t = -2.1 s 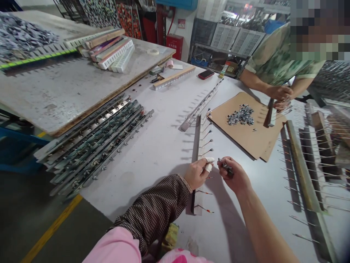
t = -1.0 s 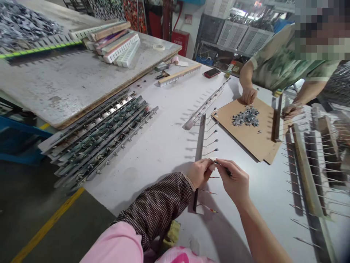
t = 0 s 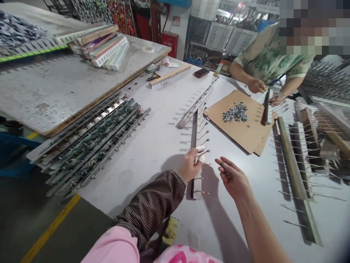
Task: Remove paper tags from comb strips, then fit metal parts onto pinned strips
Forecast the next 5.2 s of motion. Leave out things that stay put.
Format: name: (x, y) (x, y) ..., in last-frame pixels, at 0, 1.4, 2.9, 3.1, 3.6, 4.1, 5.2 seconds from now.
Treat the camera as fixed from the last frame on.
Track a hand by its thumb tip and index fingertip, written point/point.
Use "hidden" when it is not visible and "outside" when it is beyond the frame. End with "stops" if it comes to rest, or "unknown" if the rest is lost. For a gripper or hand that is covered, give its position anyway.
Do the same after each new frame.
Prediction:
grey pinned metal strip: (195, 150) (194, 152) (194, 148) (193, 147) (193, 147) (192, 146) (190, 141)
handful of small dark metal parts: (227, 174) (216, 171) (223, 181) (220, 181) (213, 173) (209, 173) (222, 185)
left hand: (203, 157)/(204, 150) (205, 168)/(208, 167) (204, 174)/(208, 171) (204, 174)/(207, 171) (205, 174)/(204, 174) (204, 174)/(203, 175) (197, 174)/(199, 166)
right hand: (222, 164)/(222, 159) (215, 159)/(212, 163) (218, 173)/(219, 167) (216, 172)/(214, 167) (210, 173)/(215, 172) (208, 174)/(211, 173) (220, 173)/(217, 170)

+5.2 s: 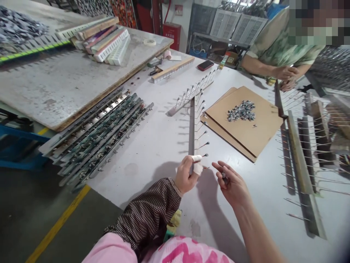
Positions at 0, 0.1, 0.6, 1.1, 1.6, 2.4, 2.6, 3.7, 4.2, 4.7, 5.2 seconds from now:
grey pinned metal strip: (193, 134) (193, 134) (193, 136) (192, 136) (192, 136) (192, 137) (192, 137) (192, 137) (190, 129) (202, 92) (197, 97)
yellowish strip with red-tipped pins: (299, 150) (299, 150) (299, 150) (299, 150) (299, 150) (299, 150) (299, 150) (299, 150) (299, 150) (299, 150) (316, 153)
handful of small dark metal parts: (225, 178) (226, 178) (220, 180) (217, 179) (216, 178) (221, 176) (222, 179) hidden (239, 175) (282, 185) hidden
left hand: (200, 166)/(202, 159) (205, 173)/(206, 165) (205, 171)/(207, 167) (205, 171)/(207, 168) (205, 171)/(207, 168) (205, 171)/(207, 169) (205, 171)/(207, 168) (204, 170)/(203, 169) (197, 165)/(200, 163) (184, 107)/(182, 103) (187, 139)/(186, 135)
right hand: (223, 165)/(220, 163) (223, 166)/(222, 166) (218, 167)/(215, 166) (215, 170)/(214, 164) (215, 170)/(216, 171) (212, 172)/(212, 170) (213, 173)/(210, 170) (209, 168)/(205, 169) (234, 162)/(230, 163) (292, 171)/(276, 175) (329, 170)/(325, 178)

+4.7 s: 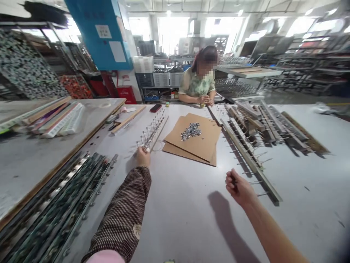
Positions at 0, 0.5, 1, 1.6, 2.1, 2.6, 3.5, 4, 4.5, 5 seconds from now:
yellowish strip with red-tipped pins: (238, 145) (244, 145) (234, 160) (175, 229) (196, 234) (186, 237) (202, 235) (199, 229) stops
left hand: (147, 151)/(145, 148) (156, 179)/(155, 175) (170, 168)/(174, 166) (182, 239)/(177, 217) (196, 254)/(207, 228) (167, 170)/(168, 164) (172, 182)/(175, 177) (174, 182)/(176, 177) (175, 182)/(177, 178) (175, 182)/(177, 182)
right hand: (231, 168)/(229, 174) (253, 154)/(256, 160) (263, 211)/(262, 203) (206, 161)/(207, 156) (183, 184)/(184, 186) (171, 206)/(177, 204) (181, 180)/(181, 179) (174, 177)/(174, 175) (176, 178)/(175, 177) (174, 181)/(174, 181)

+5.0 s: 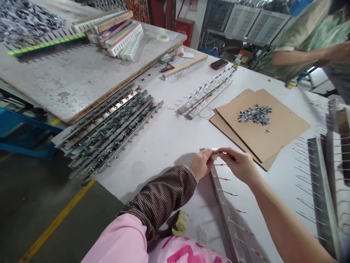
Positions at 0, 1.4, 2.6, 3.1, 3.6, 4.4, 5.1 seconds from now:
yellowish strip with red-tipped pins: (222, 207) (220, 200) (219, 198) (219, 198) (219, 196) (217, 193) (219, 192)
left hand: (216, 155)/(217, 155) (214, 153)/(216, 147) (214, 152)/(216, 151) (213, 152)/(216, 149) (210, 149)/(214, 146) (211, 155)/(214, 147) (212, 155)/(217, 151)
right hand: (220, 155)/(217, 153) (234, 156)/(232, 148) (222, 149)/(211, 146) (217, 149)/(214, 145) (218, 146)/(217, 145) (223, 156)/(222, 149) (222, 149)/(220, 148)

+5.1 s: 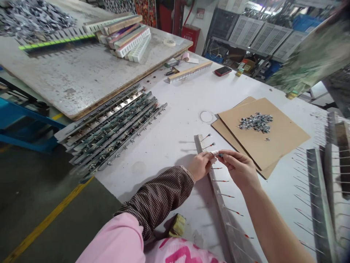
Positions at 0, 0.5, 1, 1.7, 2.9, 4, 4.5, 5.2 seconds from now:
yellowish strip with red-tipped pins: (218, 197) (217, 197) (218, 197) (208, 179) (214, 171) (210, 175) (203, 183) (203, 183)
handful of small grey metal parts: hidden hidden hidden (251, 122) (266, 137) (248, 162) (232, 163) (230, 149)
left hand: (213, 160)/(218, 156) (216, 160)/(219, 156) (214, 160)/(219, 158) (207, 136)/(210, 132) (210, 141)/(209, 134) (215, 143)/(221, 142) (213, 149)/(216, 147) (213, 149)/(216, 147)
right hand: (224, 155)/(222, 153) (222, 155)/(220, 154) (218, 156)/(214, 153) (235, 127)/(242, 119) (270, 127)/(270, 131) (245, 148)/(240, 146) (226, 151)/(224, 147) (221, 146)/(221, 143)

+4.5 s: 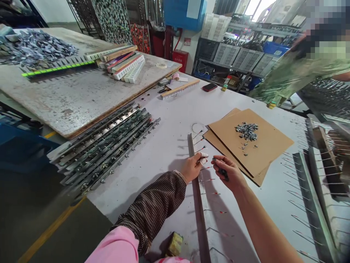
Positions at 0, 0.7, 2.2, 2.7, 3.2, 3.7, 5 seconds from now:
handful of small grey metal parts: (223, 172) (220, 159) (225, 175) (224, 180) (225, 171) (221, 171) (231, 185)
left hand: (205, 160)/(208, 158) (205, 160)/(208, 158) (205, 161)/(205, 151) (208, 170)/(209, 167) (208, 170)/(209, 166) (208, 171)/(208, 168) (210, 165)/(212, 160)
right hand: (216, 161)/(215, 157) (211, 156)/(212, 153) (222, 160)/(218, 160) (215, 168)/(215, 166) (213, 168)/(212, 167) (211, 168)/(209, 168) (226, 176)/(227, 170)

